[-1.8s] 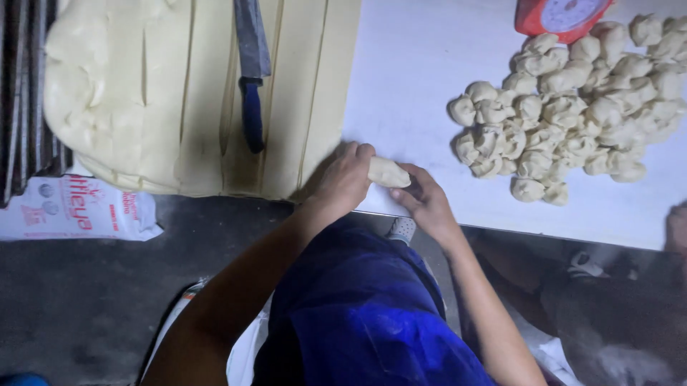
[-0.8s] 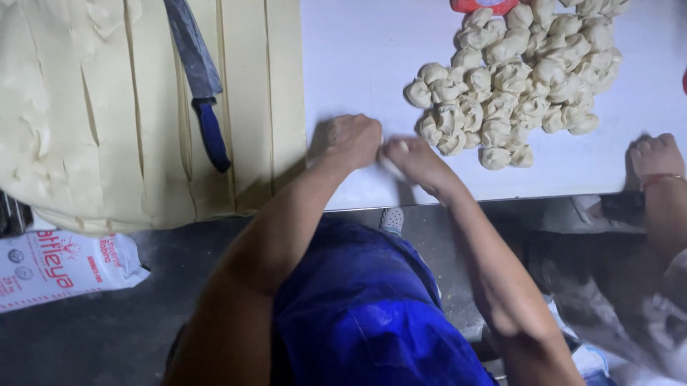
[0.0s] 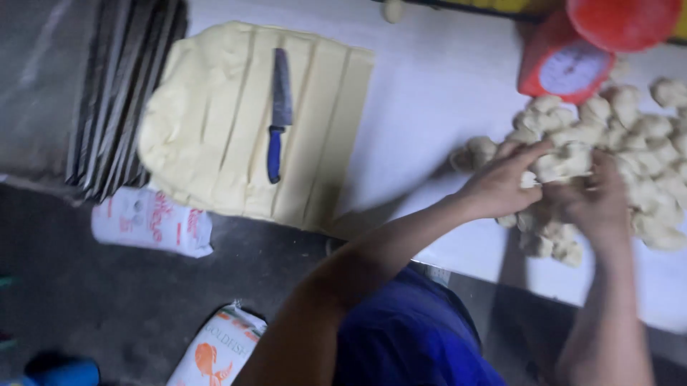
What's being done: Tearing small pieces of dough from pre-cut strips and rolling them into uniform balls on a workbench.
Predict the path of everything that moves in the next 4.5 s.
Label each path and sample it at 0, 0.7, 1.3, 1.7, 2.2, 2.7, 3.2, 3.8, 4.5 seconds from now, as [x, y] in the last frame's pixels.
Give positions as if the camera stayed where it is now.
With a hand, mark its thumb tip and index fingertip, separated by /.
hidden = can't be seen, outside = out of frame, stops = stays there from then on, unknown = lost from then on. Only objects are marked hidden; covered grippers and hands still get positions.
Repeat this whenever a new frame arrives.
blue-handled knife: [279, 116] [279, 116] [329, 125] [390, 176] [390, 173] [316, 105] [325, 90] [293, 188] [270, 185]
short dough roll: [527, 180] [230, 197] [216, 160] [228, 159] [234, 163] [218, 155] [220, 156] [216, 156] hidden
left hand: [543, 192]/[553, 142] [235, 178]/[241, 196] [223, 155]/[226, 142] [233, 144]/[237, 158] [236, 148]/[242, 153] [224, 154]/[234, 150] [230, 155]/[236, 151] [225, 155]/[232, 152] [235, 204]/[244, 178]
right hand: [549, 185]/[576, 153] [256, 191]/[258, 173] [311, 158]/[318, 138] [363, 189]/[372, 192] [371, 187]/[374, 190] [297, 114]/[314, 83] [314, 94]/[326, 69] [277, 196]/[295, 168] [241, 203]/[264, 160]

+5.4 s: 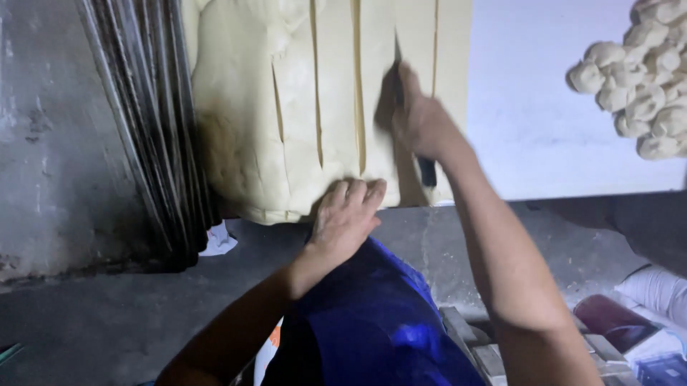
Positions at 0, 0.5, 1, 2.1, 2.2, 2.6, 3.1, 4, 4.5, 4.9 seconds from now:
blue-handled knife: [408, 105] [414, 262] [540, 166] [312, 76] stops
long dough strip: [452, 80] [452, 80] [452, 80] [443, 93] [440, 94] [447, 95] [535, 137] [566, 152] [549, 148] [551, 146]
left hand: [376, 224]/[379, 182] [383, 215]/[380, 187] [395, 218]/[381, 185] outside outside outside [514, 155]/[512, 108] [536, 154]/[533, 122] [532, 153]/[518, 131] [530, 173]/[564, 108]
right hand: [401, 111]/[403, 63] [433, 302]/[424, 262] [547, 169]/[538, 175] [494, 125]/[509, 100] [469, 188]/[476, 166] [456, 164]/[465, 153] [635, 162]/[643, 148] [532, 172]/[526, 143] [518, 173]/[523, 135] [595, 180]/[624, 139]

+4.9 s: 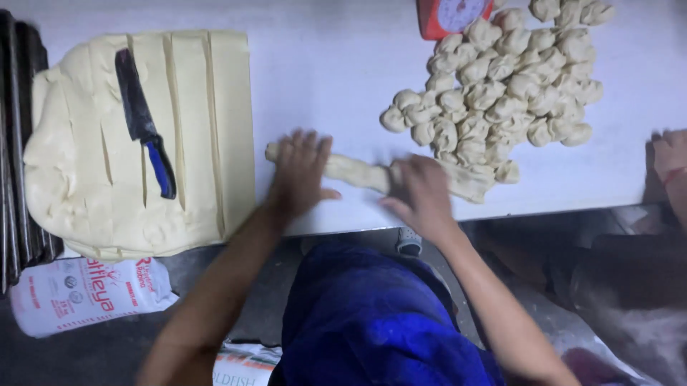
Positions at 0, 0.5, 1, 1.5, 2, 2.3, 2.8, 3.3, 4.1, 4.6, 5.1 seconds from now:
long dough strip: [376, 177] [374, 177] [314, 200] [293, 188] [296, 190] [283, 183] [294, 195] [295, 196] [290, 198] [308, 198] [296, 199]
left hand: [336, 200]/[329, 139] [397, 193]/[376, 175] [360, 209]/[338, 170] [363, 207]/[350, 171] [365, 212]/[360, 177] [346, 180]/[326, 172] [356, 184]/[359, 165] [344, 197]/[342, 176] [351, 208]/[345, 187] [380, 206]/[381, 185] [359, 208]/[364, 183]
right hand: [377, 200]/[395, 163] [448, 199]/[459, 198] [354, 212]/[364, 171] [342, 230]/[360, 174] [358, 228]/[373, 187] [348, 199]/[356, 174] [361, 185]/[362, 168] [363, 197]/[364, 181] [355, 206]/[361, 184] [397, 209]/[405, 185] [378, 179]/[377, 185]

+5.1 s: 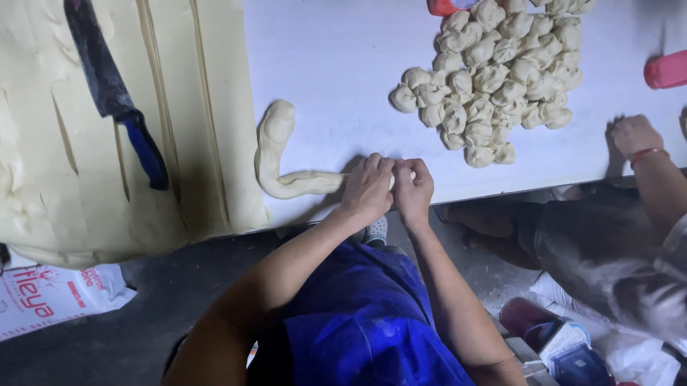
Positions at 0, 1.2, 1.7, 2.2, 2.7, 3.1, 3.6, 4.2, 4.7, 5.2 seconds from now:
long dough strip: [306, 182] [306, 184] [285, 187] [280, 184] [272, 186] [261, 171] [265, 169] [266, 156] [320, 174] [350, 159]
small dough ball: hidden hidden hidden [398, 183] [412, 127] stops
small dough ball: hidden hidden hidden hidden hidden [366, 243] [340, 114] stops
left hand: [385, 191]/[390, 166] [378, 184]/[366, 161] [366, 190]/[366, 168] [382, 181]/[372, 152] [344, 189]/[342, 157] [344, 153]/[340, 155] [316, 196]/[307, 160] [354, 177]/[338, 129] [280, 142]/[263, 147] [340, 133]/[329, 127]
right hand: [402, 161]/[398, 167] [487, 110]/[505, 90] [374, 156]/[370, 162] [390, 183]/[390, 176] [348, 152]/[344, 156] [351, 248]/[342, 245] [317, 158]/[316, 168] [373, 162]/[393, 130] [373, 196]/[369, 170] [344, 152]/[342, 132]

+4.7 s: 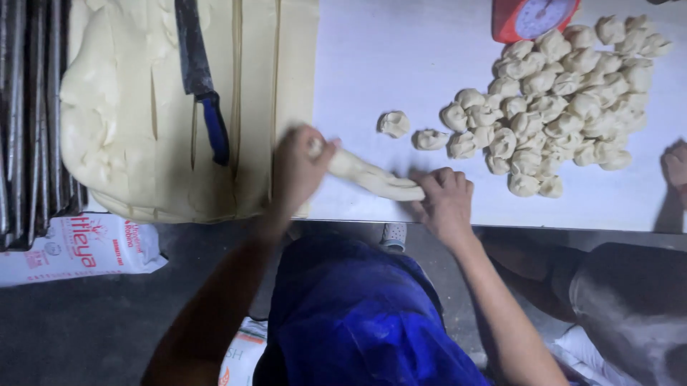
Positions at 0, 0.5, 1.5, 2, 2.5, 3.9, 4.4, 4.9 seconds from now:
long dough strip: [367, 176] [395, 168] [376, 187] [368, 180] [364, 181] [351, 167] [344, 176] [347, 141]
small dough ball: hidden hidden hidden [439, 236] [474, 169] stops
left hand: [337, 140]/[320, 143] [391, 141]/[380, 135] [413, 205]/[422, 186] [433, 183]/[424, 175] [398, 203]/[405, 167] [397, 175]/[391, 157] [351, 191]/[350, 157] [377, 147]/[370, 129]
right hand: [412, 205]/[413, 180] [391, 160]/[391, 142] [435, 181]/[427, 185] [439, 240]/[432, 238] [412, 169]/[403, 175] [403, 224]/[399, 214] [362, 148]/[357, 154] [414, 251]/[403, 230]

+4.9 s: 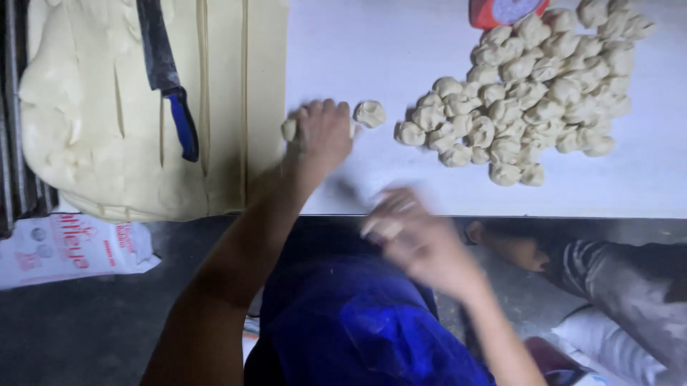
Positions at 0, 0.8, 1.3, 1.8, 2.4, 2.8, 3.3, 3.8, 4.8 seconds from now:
long dough strip: [319, 129] [329, 172] [359, 166] [341, 149] [320, 154] [328, 155] [332, 147] [325, 157] hidden
small dough ball: hidden hidden hidden [375, 150] [383, 93] [383, 93] [383, 93] [383, 93] hidden
small dough ball: hidden hidden hidden hidden hidden hidden [358, 136] [389, 114] hidden
left hand: [351, 134]/[343, 115] [336, 186]/[331, 156] [365, 187]/[365, 151] [355, 148]/[352, 149] [313, 166]/[312, 143] [325, 169]/[323, 130] [345, 146]/[346, 140] [335, 152]/[326, 153] outside
right hand: [374, 238]/[363, 218] [356, 150]/[348, 158] [374, 158]/[370, 160] [368, 146]/[364, 148] [326, 169]/[334, 143] [345, 132]/[339, 136] [354, 119]/[348, 125] [377, 131]/[373, 97] [228, 0]/outside

